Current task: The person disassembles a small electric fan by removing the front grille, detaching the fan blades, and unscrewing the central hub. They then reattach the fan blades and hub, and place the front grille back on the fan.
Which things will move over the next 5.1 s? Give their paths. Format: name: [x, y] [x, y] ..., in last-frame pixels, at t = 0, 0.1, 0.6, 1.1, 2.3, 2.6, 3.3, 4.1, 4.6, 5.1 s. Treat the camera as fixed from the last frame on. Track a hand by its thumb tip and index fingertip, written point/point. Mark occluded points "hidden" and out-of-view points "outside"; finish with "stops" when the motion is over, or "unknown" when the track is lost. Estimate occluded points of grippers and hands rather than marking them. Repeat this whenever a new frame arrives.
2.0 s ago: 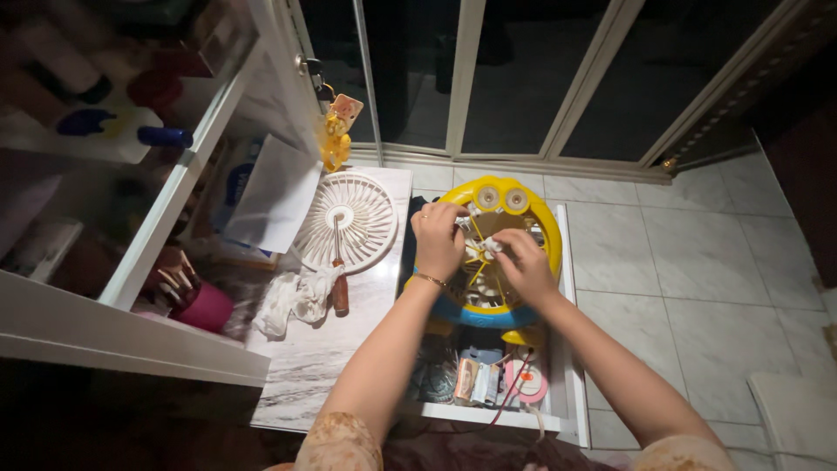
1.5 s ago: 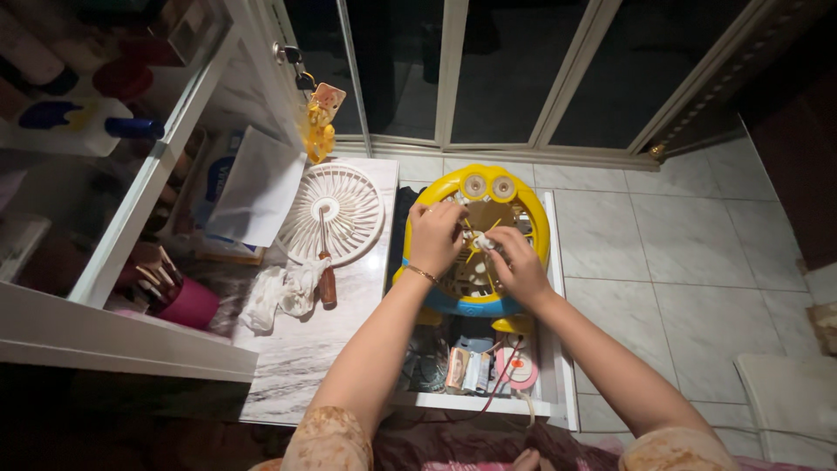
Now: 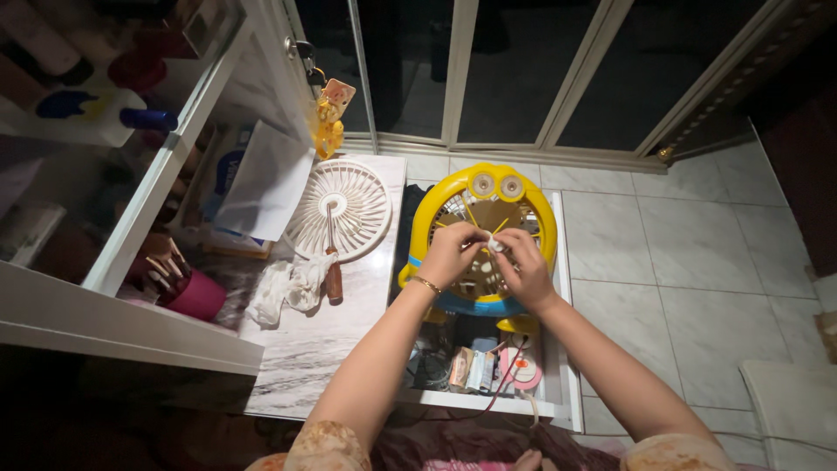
left hand: [482, 244]/[485, 236] [482, 245]/[484, 237] [475, 247]/[482, 240] [465, 232]/[464, 227] [490, 255]/[494, 244] [486, 255]/[491, 248] [470, 225]/[463, 212] [375, 201]/[372, 194] [334, 203]/[330, 201] [295, 198]/[290, 195]
right hand: [498, 254]/[497, 237] [497, 253]/[499, 237] [495, 255]/[494, 238] [493, 257]/[490, 240] [507, 259]/[500, 241] [512, 245]/[506, 226] [396, 235]/[392, 221] [374, 174]/[371, 162] [371, 183]/[377, 168] [348, 196]/[345, 190]

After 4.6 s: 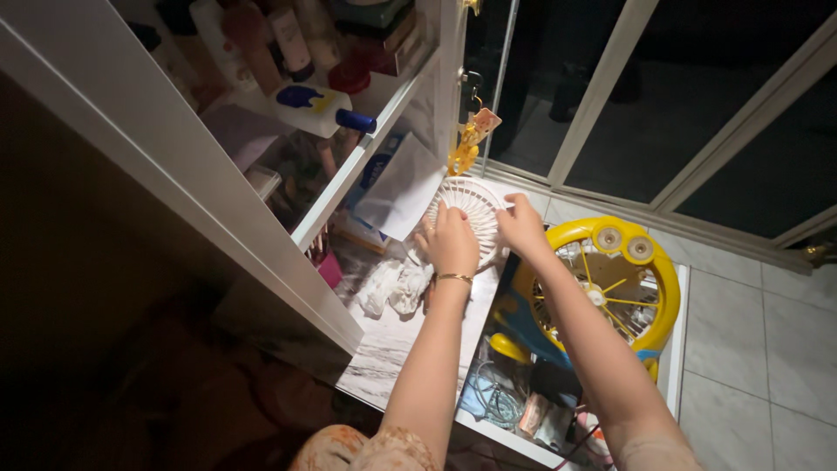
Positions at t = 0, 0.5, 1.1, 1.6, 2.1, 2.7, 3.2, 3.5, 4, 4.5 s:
yellow and blue cartoon fan: [595, 294] [595, 294] [595, 294] [595, 294] [595, 294] [595, 294] [595, 294] [595, 294] [595, 294] [618, 303]
round white fan grille: [462, 222] [459, 220] [464, 220] [468, 219] [468, 231] [486, 239] stops
brown-handled screwdriver: [429, 296] [429, 296] [429, 296] [429, 296] [429, 296] [429, 296] [476, 271] [526, 309] [582, 356] hidden
left hand: [465, 221]/[462, 218] [432, 207]/[429, 203] [433, 210]/[430, 207] [434, 213]/[431, 208] [438, 212]/[434, 207] [454, 202]/[450, 203] [465, 196]/[466, 195] [538, 227]/[544, 229] [589, 281]/[589, 278] [614, 286]/[616, 283]
right hand: [500, 211]/[508, 198] [478, 217]/[477, 211] [478, 207]/[468, 203] [496, 209]/[492, 204] [517, 221]/[518, 219] [491, 307]/[494, 301] [529, 300]/[529, 291] [555, 318]/[547, 301] [602, 350]/[595, 335] [582, 393]/[581, 386]

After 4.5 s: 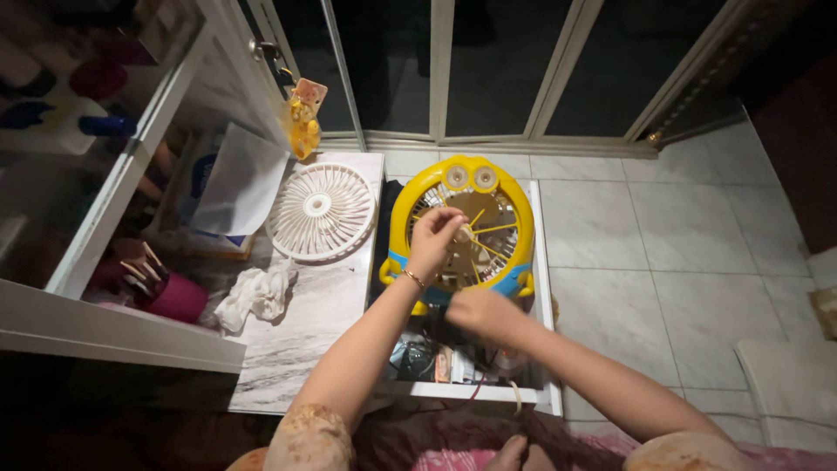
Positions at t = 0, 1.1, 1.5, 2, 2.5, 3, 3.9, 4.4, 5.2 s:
brown-handled screwdriver: hidden hidden hidden hidden hidden hidden [462, 339] [447, 323] [488, 250]
left hand: [460, 217]/[461, 214] [477, 249]/[480, 240] [478, 249]/[479, 240] [475, 251]/[479, 241] [479, 248]/[479, 238] [481, 247]/[479, 239] [480, 243]/[477, 236] [454, 210]/[451, 207] [471, 226]/[467, 219]
right hand: [460, 323]/[457, 317] [444, 352]/[436, 337] [433, 337]/[435, 331] [462, 353]/[455, 341] [452, 350]/[438, 323] [440, 331]/[440, 323] [453, 344]/[454, 326] [469, 340]/[453, 319] [487, 249]/[471, 227]

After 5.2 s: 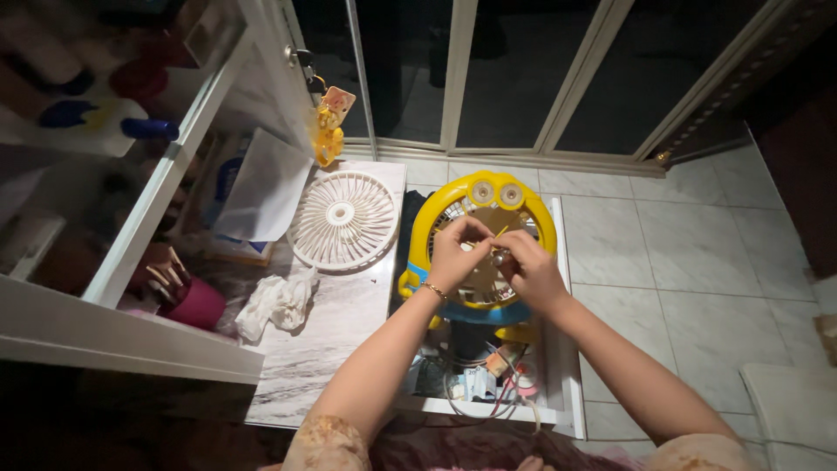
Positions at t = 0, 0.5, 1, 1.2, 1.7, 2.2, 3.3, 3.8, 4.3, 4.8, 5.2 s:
brown-handled screwdriver: [509, 266] [533, 253] [535, 254] [530, 259] [529, 267] [524, 263] [525, 265] [525, 256] stops
left hand: [491, 240]/[486, 232] [492, 250]/[488, 219] [493, 260]/[496, 220] [488, 271]/[491, 230] [487, 263]/[488, 249] [488, 263]/[490, 248] [489, 265]/[489, 249] [488, 265]/[490, 248] [489, 265]/[489, 246] [488, 262]/[487, 234] [489, 263]/[489, 238]
right hand: [507, 264]/[493, 242] [504, 258]/[498, 243] [501, 269]/[502, 251] [520, 258]/[515, 244] [516, 268]/[506, 255] [514, 271]/[501, 258] [515, 272]/[503, 255] [506, 264]/[505, 256] [507, 261]/[504, 251] stops

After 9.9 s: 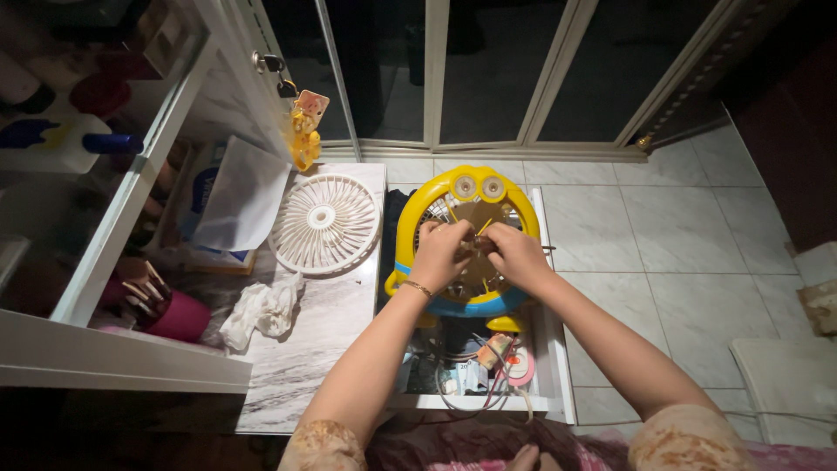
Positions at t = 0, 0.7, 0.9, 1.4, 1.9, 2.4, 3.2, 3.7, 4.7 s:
brown-handled screwdriver: [502, 246] [504, 243] [505, 245] [505, 243] [517, 229] [517, 245] [509, 262] [505, 254] [496, 248]
right hand: [490, 252]/[486, 241] [492, 253]/[486, 242] [493, 255]/[484, 244] [486, 252]/[488, 246] [508, 238]/[517, 223] [508, 260]/[505, 236] [498, 268]/[501, 255] [491, 257]/[495, 246] [497, 262]/[492, 238]

